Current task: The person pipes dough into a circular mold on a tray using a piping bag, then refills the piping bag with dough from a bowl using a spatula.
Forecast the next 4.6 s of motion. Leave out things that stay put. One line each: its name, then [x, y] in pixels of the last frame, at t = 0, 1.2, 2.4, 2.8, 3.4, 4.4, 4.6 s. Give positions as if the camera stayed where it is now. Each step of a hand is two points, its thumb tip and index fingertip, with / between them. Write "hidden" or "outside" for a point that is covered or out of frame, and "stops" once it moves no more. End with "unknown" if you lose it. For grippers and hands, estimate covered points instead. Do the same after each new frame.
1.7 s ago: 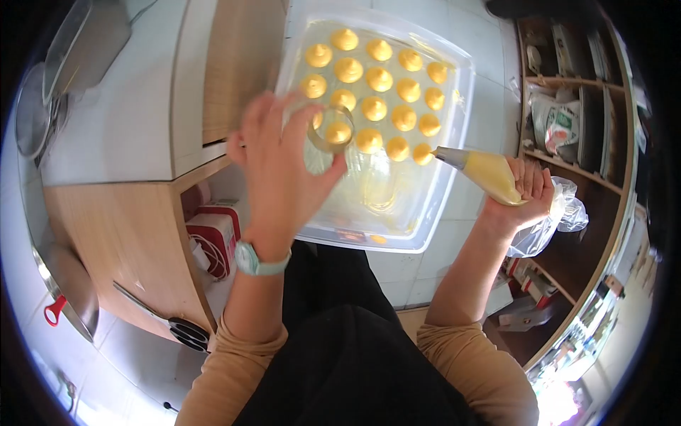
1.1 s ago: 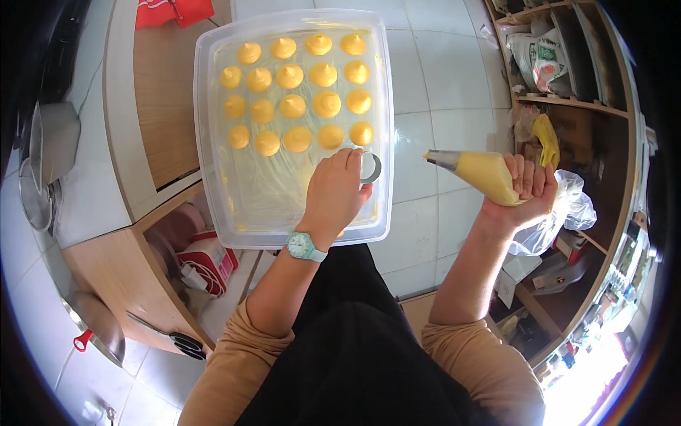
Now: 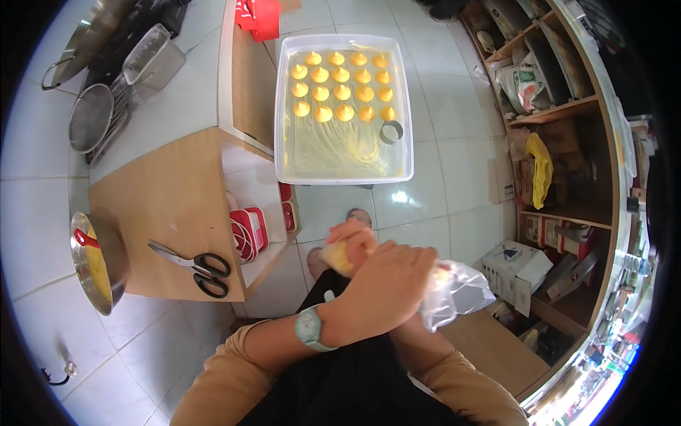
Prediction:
round metal ring mold: [392, 132] [391, 128] [390, 129] [391, 130] [393, 132] [391, 152] [391, 152]
clear piping bag of yellow dough: [410, 279] [432, 119] [429, 114] [428, 114] [461, 123] [435, 150] [431, 147]
left hand: [424, 287]/[439, 262] [394, 141]/[386, 114] [393, 140]/[385, 116] unknown
right hand: [341, 247]/[350, 246] [416, 98]/[414, 118] [419, 94]/[415, 116] [417, 95]/[416, 117] [471, 107]/[464, 125] [425, 131]/[420, 153] [420, 126]/[416, 149]

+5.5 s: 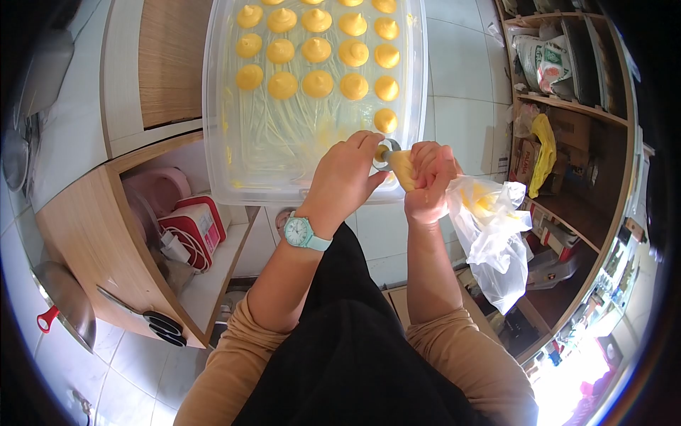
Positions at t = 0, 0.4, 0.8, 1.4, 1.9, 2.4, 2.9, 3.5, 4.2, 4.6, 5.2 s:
round metal ring mold: [385, 154] [385, 155] [386, 154] [389, 155] [352, 125] [350, 123] [347, 124] [347, 124] [347, 124] [346, 124] [311, 123]
clear piping bag of yellow dough: [449, 190] [451, 189] [451, 188] [514, 197] [503, 179] [435, 132] [406, 123] [411, 123] [411, 121] [438, 126] [486, 165]
left hand: [382, 174]/[382, 140] [382, 173]/[382, 139] [383, 173]/[383, 139] [386, 174]/[378, 135] [357, 144]/[343, 110] [356, 143]/[343, 110] [354, 146]/[342, 110] [354, 144]/[341, 110] [354, 144]/[343, 110] [355, 144]/[342, 110] [325, 144]/[301, 107]
right hand: [447, 153]/[428, 186] [449, 155]/[433, 187] [450, 155]/[433, 186] [547, 181]/[521, 208] [532, 155]/[506, 188] [424, 95]/[415, 137] [388, 95]/[391, 126] [395, 95]/[397, 127] [395, 98]/[393, 116] [433, 91]/[421, 125] [512, 132]/[489, 168]

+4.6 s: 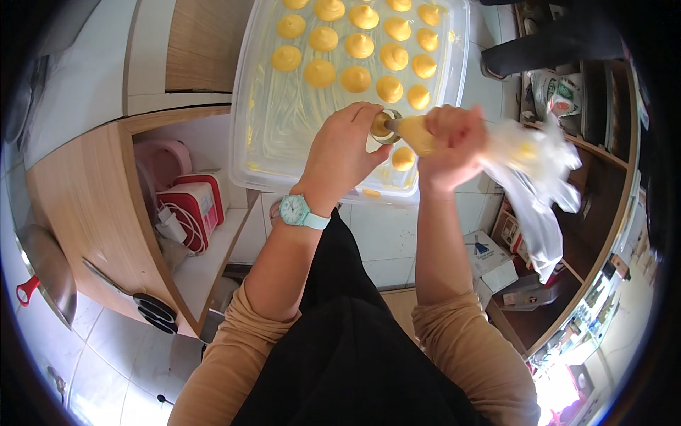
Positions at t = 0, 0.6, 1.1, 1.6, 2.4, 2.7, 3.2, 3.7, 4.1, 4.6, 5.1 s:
round metal ring mold: [385, 126] [352, 118] [355, 138] [355, 138] [382, 173] [379, 165] [379, 162] stops
clear piping bag of yellow dough: [477, 145] [511, 187] [444, 334] [467, 331] [499, 289] [497, 291] [502, 291] [460, 216] [451, 179] [447, 182] [439, 181]
left hand: [387, 146]/[381, 110] [359, 140]/[342, 99] [411, 341]/[444, 324] [429, 333]/[462, 298] [383, 192]/[386, 156] [379, 186]/[383, 152] [379, 185]/[380, 146] [342, 204]/[334, 187] [341, 210]/[329, 197] [338, 208]/[323, 201] [337, 207]/[322, 201]
right hand: [478, 112]/[461, 141] [539, 162]/[514, 190] [359, 292]/[356, 290] [460, 298]/[425, 300] [505, 259]/[481, 281] [503, 260]/[479, 283] [510, 259]/[480, 279] [453, 174]/[424, 202] [421, 149]/[409, 182] [405, 160]/[411, 188] [393, 161]/[402, 187]

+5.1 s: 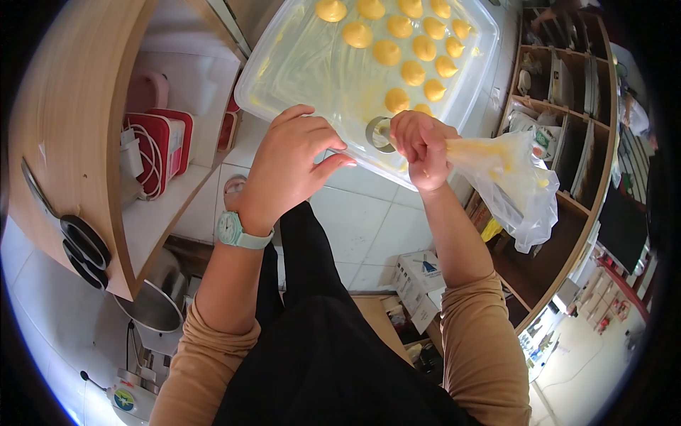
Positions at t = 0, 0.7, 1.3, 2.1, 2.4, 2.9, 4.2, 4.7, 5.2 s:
round metal ring mold: [383, 134] [383, 134] [383, 134] [383, 134] [383, 134] [384, 135] [371, 80] stops
clear piping bag of yellow dough: [466, 152] [459, 162] [457, 163] [457, 164] [492, 154] [509, 194] [521, 197] [489, 209] [456, 292]
right hand: [429, 122]/[424, 155] [431, 130]/[423, 160] [430, 127]/[423, 158] [429, 129]/[424, 157] [473, 123]/[461, 153] [529, 179]/[508, 198] [538, 181]/[518, 199] [407, 204]/[391, 211] [392, 246]/[366, 244]

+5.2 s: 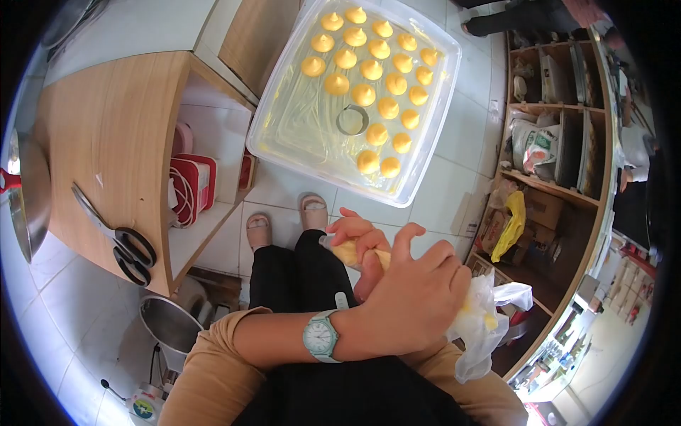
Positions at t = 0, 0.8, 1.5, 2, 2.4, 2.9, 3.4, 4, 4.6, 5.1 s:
clear piping bag of yellow dough: [420, 279] [423, 103] [409, 107] [407, 108] [404, 108] [404, 111] [403, 110] [421, 100] [386, 195] [451, 195]
left hand: [444, 303]/[450, 280] [321, 148]/[318, 139] [319, 152]/[317, 148] stops
right hand: [360, 244]/[346, 246] [392, 78]/[385, 114] [373, 86]/[368, 118] [372, 85]/[368, 117] [371, 85]/[367, 117] [369, 86]/[368, 118] [368, 84]/[367, 116] [392, 82]/[384, 110] [351, 180]/[360, 162] [396, 159]/[397, 155]

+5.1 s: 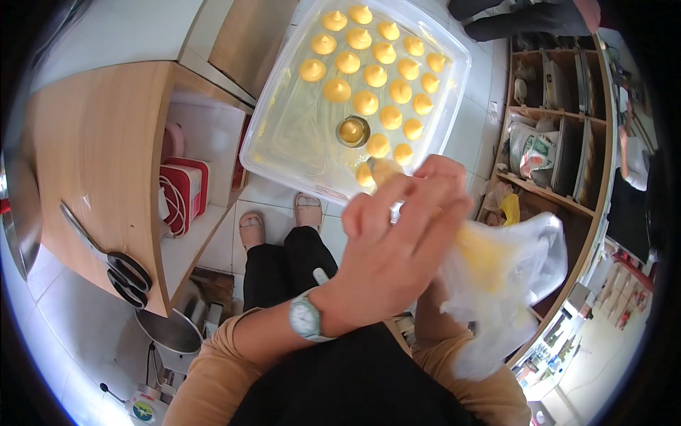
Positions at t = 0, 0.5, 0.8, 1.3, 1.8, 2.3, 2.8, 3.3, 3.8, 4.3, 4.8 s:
round metal ring mold: [353, 132] [353, 132] [353, 132] [353, 132] [353, 132] [353, 132] [353, 132] [363, 167] [65, 229] hidden hidden
clear piping bag of yellow dough: [458, 236] [437, 214] [425, 178] [406, 163] [395, 157] [403, 157] [472, 171] [516, 218] [613, 288] hidden hidden
left hand: [436, 233]/[449, 203] [455, 266]/[464, 242] [445, 217]/[450, 195] [425, 200]/[429, 174] [415, 196]/[419, 172] [409, 197]/[418, 159] [345, 153]/[352, 109] [362, 188]/[368, 145] [85, 236]/[52, 221] unknown
right hand: [402, 190]/[404, 186] [390, 159]/[376, 158] [378, 137]/[378, 128] [369, 151]/[366, 119] [359, 152]/[356, 121] [367, 134]/[370, 121] [439, 126]/[430, 122] [505, 175]/[493, 165] [619, 269]/[613, 230] unknown

